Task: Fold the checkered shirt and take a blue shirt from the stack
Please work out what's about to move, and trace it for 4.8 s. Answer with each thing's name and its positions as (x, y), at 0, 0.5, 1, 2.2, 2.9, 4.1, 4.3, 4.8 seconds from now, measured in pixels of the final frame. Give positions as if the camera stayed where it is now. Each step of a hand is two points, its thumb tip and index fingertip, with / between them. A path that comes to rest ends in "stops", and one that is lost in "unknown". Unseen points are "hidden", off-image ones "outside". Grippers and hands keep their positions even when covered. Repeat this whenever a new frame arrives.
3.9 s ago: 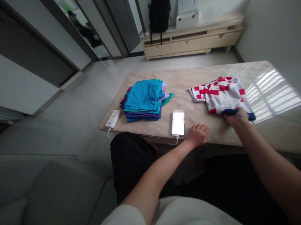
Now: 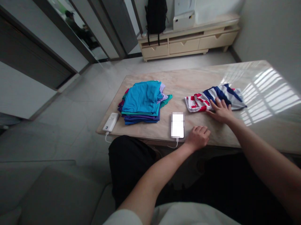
red-and-white checkered shirt with navy stripes: (214, 99) (224, 91) (227, 89) (234, 90) stops
left hand: (208, 137)/(208, 133) (209, 137)/(208, 134) (208, 137)/(207, 132) (145, 108)/(140, 102) (145, 108)/(141, 102) (141, 106)/(142, 102) (141, 106)/(142, 102) (145, 108)/(144, 100)
right hand: (206, 110)/(210, 100) (214, 100)/(221, 93) (218, 98)/(227, 88) (209, 109)/(207, 105) (211, 110)/(208, 106) (184, 128)/(179, 120) (185, 129)/(180, 120) (183, 127)/(180, 126)

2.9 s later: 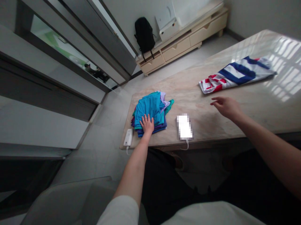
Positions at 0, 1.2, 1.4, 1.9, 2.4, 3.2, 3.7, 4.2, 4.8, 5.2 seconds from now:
blue shirt: (148, 109) (148, 108) (148, 109) (148, 108) (149, 109) (148, 110) (148, 112) (147, 118) (217, 190) (210, 182)
left hand: (152, 119)/(148, 114) (149, 117)/(149, 113) (148, 117)/(149, 114) (152, 118)/(150, 112) (151, 117)/(151, 112) (149, 117)/(149, 114) (149, 118)/(149, 118) (139, 119)/(139, 116) (194, 170)/(206, 171) (186, 161)/(196, 171)
right hand: (214, 103)/(211, 100) (191, 128)/(185, 121) (193, 128)/(186, 121) (190, 127)/(187, 127) (192, 128)/(187, 126) (191, 127)/(187, 125) (192, 127)/(187, 126) (186, 125)/(181, 125) (184, 180)/(173, 173) unknown

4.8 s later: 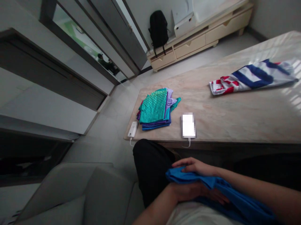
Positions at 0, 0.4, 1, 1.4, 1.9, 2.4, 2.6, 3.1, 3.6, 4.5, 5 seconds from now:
blue shirt: (213, 187) (207, 179) (198, 178) (192, 172) (191, 170) stops
left hand: (193, 167)/(204, 170) (186, 156)/(195, 168) (179, 149)/(182, 154) (187, 128)/(183, 113) (186, 125)/(183, 111) (185, 124)/(183, 112) (184, 123)/(182, 110) (184, 122)/(183, 111) (185, 124)/(183, 112) (184, 122)/(183, 112) (185, 126)/(184, 112)

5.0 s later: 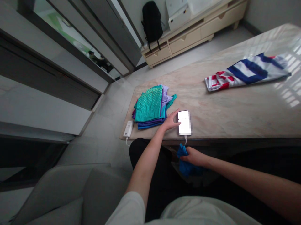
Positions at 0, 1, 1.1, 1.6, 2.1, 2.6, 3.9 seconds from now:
left hand: (181, 124)/(180, 109) (180, 122)/(180, 110) (180, 122)/(180, 110) (181, 123)/(180, 110) (180, 122)/(180, 110) (180, 121)/(180, 110) (172, 132)/(174, 127)

